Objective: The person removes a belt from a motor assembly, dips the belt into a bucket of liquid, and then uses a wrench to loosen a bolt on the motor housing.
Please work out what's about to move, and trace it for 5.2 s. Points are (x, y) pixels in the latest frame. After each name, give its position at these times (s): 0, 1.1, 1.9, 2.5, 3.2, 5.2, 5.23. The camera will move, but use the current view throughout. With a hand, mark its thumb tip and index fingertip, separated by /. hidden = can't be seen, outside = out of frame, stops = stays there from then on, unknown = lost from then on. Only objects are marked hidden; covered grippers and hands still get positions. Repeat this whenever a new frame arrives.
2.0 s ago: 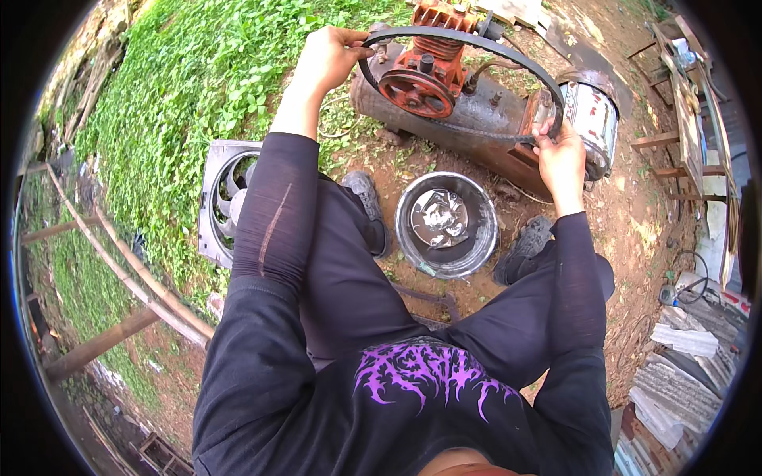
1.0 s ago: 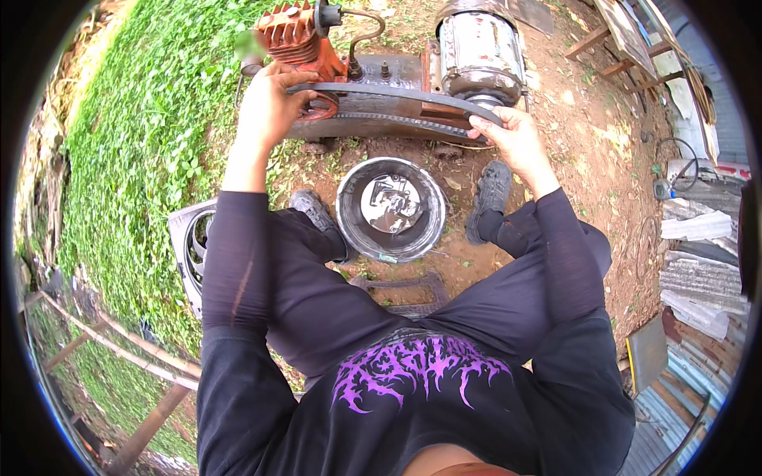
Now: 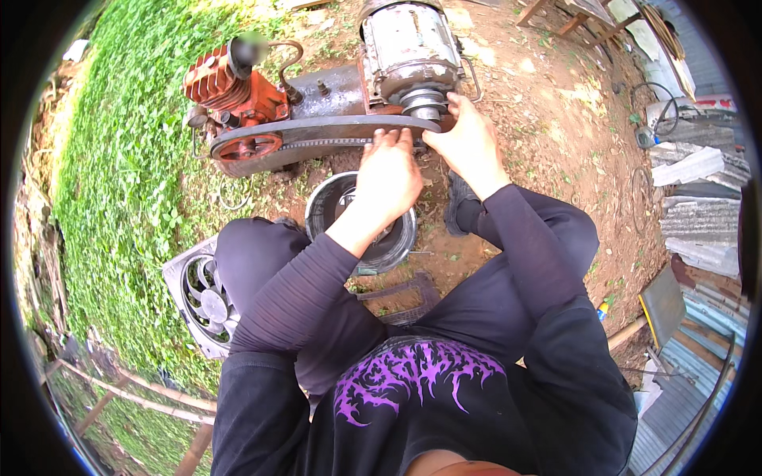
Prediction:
left hand: (405, 156)/(401, 127) (404, 126)/(418, 121) (416, 127)/(430, 121) (416, 127)/(433, 120) (416, 126)/(434, 119) (405, 124)/(430, 125) (405, 124)/(429, 125)
right hand: (432, 135)/(457, 94) (436, 130)/(444, 116) (435, 131)/(444, 117) (434, 131)/(449, 118) (433, 127)/(452, 102) (435, 135)/(433, 118) (435, 133)/(433, 117)

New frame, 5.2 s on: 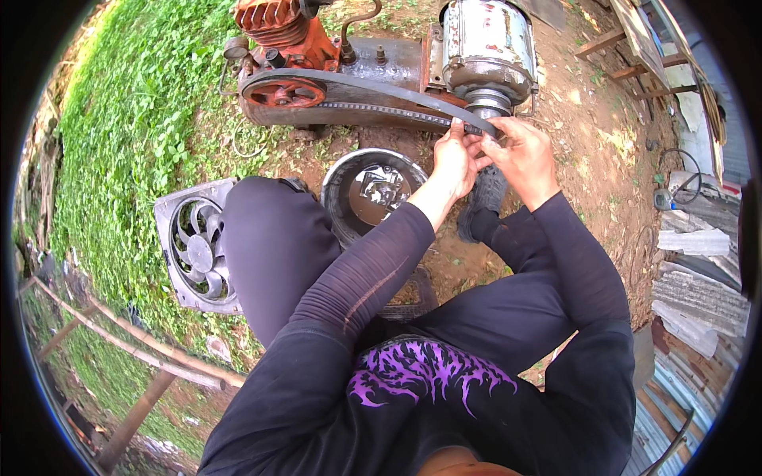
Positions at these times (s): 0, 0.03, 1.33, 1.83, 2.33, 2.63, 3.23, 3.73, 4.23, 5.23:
black toothed drive belt: (375, 86) (374, 86) (439, 38) (457, 59) (398, 26) (353, 53) (346, 66) (345, 75) (353, 69) (375, 78)
left hand: (453, 117)/(478, 125) (453, 116)/(477, 125) (327, 132)/(325, 91) (338, 89)/(335, 73) (252, 74)/(252, 71) (243, 99)/(236, 96) (249, 100)/(240, 93) (260, 107)/(253, 100) (268, 106)/(263, 101) (264, 104)/(252, 105)
right hand: (488, 138)/(489, 120) (488, 136)/(491, 119) (549, 99)/(550, 82) (553, 111)/(559, 102) (510, 88)/(516, 73) (478, 86)/(483, 68) (394, 78)/(384, 64) (371, 83)/(347, 70) (339, 106)/(322, 97) (338, 127)/(345, 114)

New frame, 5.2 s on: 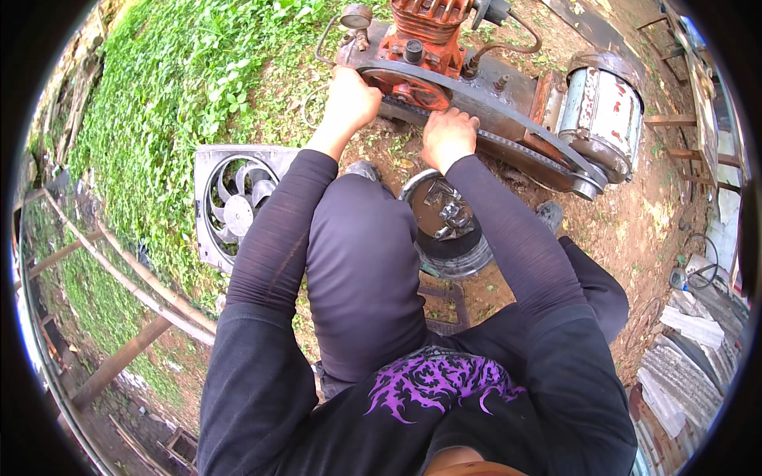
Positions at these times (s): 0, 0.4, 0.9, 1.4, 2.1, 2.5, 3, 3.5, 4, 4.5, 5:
black toothed drive belt: (488, 102) (488, 102) (487, 102) (487, 103) (467, 83) (461, 78) (478, 86) (489, 102) (492, 104) stops
left hand: (368, 85)/(352, 81) (377, 87)/(375, 85) (375, 96)/(373, 89) (383, 96)/(382, 92) (399, 98)/(401, 94) (409, 100)/(413, 95) (407, 98)/(409, 94) (394, 99)/(396, 96) (384, 94)/(385, 88) (382, 92)/(382, 85) (378, 88)/(382, 83)
right hand: (435, 134)/(443, 124) (435, 122)/(443, 120) (440, 130)/(449, 115) (448, 141)/(469, 110) (473, 97)/(490, 91) (463, 88)/(481, 86) (452, 133)/(458, 113) (437, 126)/(457, 137) (419, 123)/(440, 136) (424, 125)/(431, 129) (436, 134)/(448, 122)

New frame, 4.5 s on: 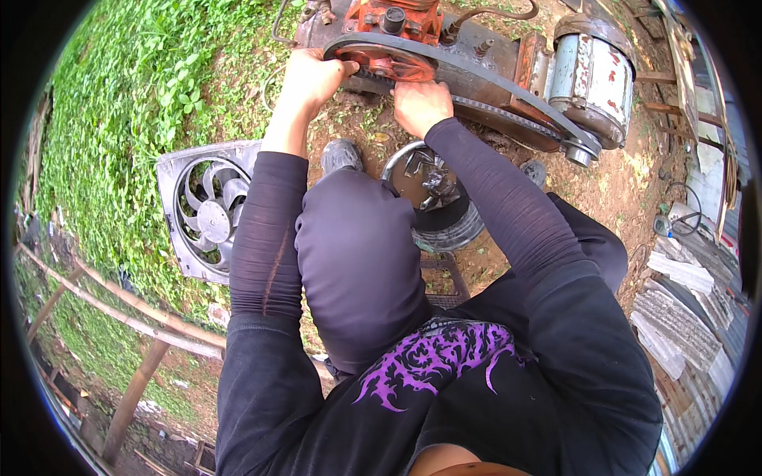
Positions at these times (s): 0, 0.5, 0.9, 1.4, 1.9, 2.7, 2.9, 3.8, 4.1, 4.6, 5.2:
black toothed drive belt: (476, 69) (477, 67) (512, 85) (510, 83) (424, 85) (341, 59) (341, 57) (426, 90) (421, 94) (429, 87) (437, 89)
left hand: (350, 69)/(349, 61) (347, 66)/(350, 59) (337, 67)/(327, 55) (337, 65)/(335, 53) (344, 62)/(342, 52) (355, 69)/(352, 59) (356, 68)/(353, 57) (349, 59)/(345, 52) (345, 58)/(344, 47) (345, 65)/(342, 59) (371, 64)/(382, 71)
right hand: (398, 98)/(405, 101) (413, 106)/(425, 92) (423, 83)/(416, 64) (366, 39)/(358, 33) (354, 42)/(343, 32) (347, 57)/(351, 51) (346, 55)/(354, 48) (366, 34)/(361, 25) (370, 31)/(367, 26) (348, 46)/(342, 39) (347, 55)/(353, 46)

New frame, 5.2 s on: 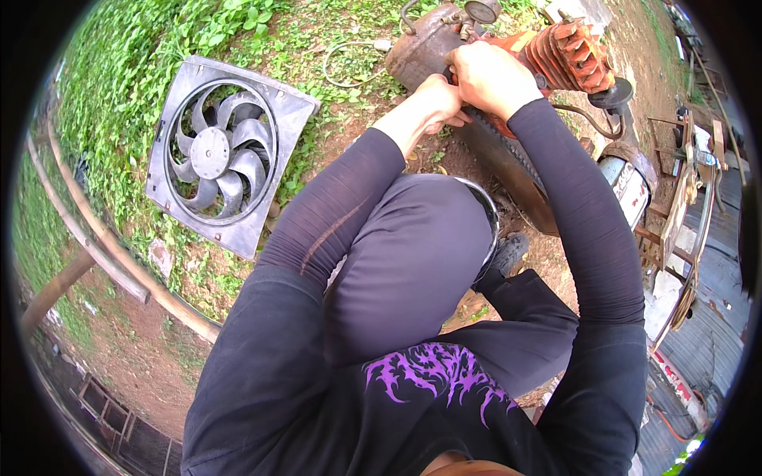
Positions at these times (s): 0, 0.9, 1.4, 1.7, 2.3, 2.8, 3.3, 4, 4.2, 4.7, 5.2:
black toothed drive belt: (506, 145) (548, 142) (521, 109) (526, 114) (516, 101) (540, 137) (528, 146) (536, 151) (540, 154) (547, 165) (529, 137)
left hand: (460, 92)/(461, 101) (463, 95)/(465, 98) (463, 102)/(465, 106) (463, 104)/(459, 107) (468, 109)/(467, 114) (461, 101)/(461, 100) (447, 94)/(441, 79) (473, 25)/(464, 50) (479, 21)/(461, 45) (472, 23)/(439, 67) (475, 25)/(456, 54)
right hand: (458, 74)/(464, 70) (455, 65)/(455, 47) (522, 129)/(532, 114) (509, 147)/(512, 131) (516, 129)/(516, 125) (501, 185)/(518, 161) (468, 151)/(478, 139) (457, 149)/(470, 140) (463, 138)/(468, 140) (519, 161)/(527, 149) (528, 146)/(545, 132)

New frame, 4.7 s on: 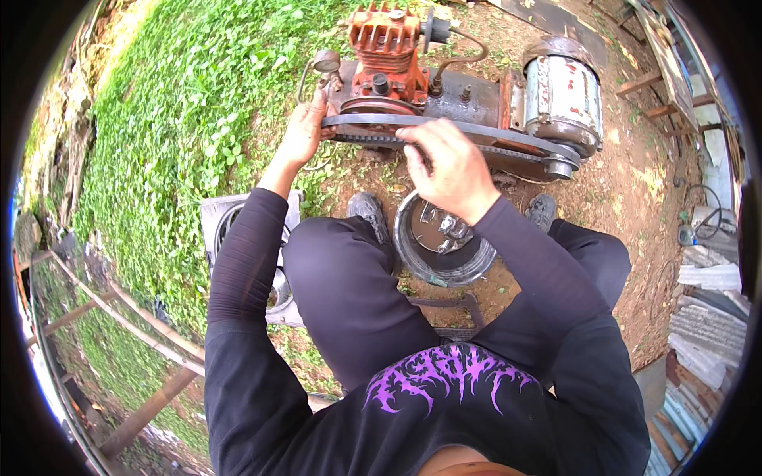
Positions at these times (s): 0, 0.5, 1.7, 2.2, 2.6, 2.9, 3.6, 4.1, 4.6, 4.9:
black toothed drive belt: (464, 127) (422, 121) (443, 118) (414, 107) (386, 83) (390, 99) (447, 97) (468, 114) (452, 109) (454, 108)
left hand: (315, 87)/(331, 126) (329, 79)/(343, 105) (330, 119)/(337, 126) (344, 116)/(334, 112) (345, 116)/(339, 112) (350, 123)/(346, 118) (323, 117)/(310, 102) (353, 125)/(328, 111) (362, 127)/(346, 123) (348, 123)/(335, 104)
right hand: (410, 149)/(409, 135) (425, 129)/(430, 107) (346, 114)/(342, 109) (420, 116)/(408, 100) (409, 97)/(392, 87) (407, 115)/(390, 106) (588, 188)/(573, 173) (443, 222)/(449, 220) (445, 207)/(453, 213) (453, 214)/(463, 214)

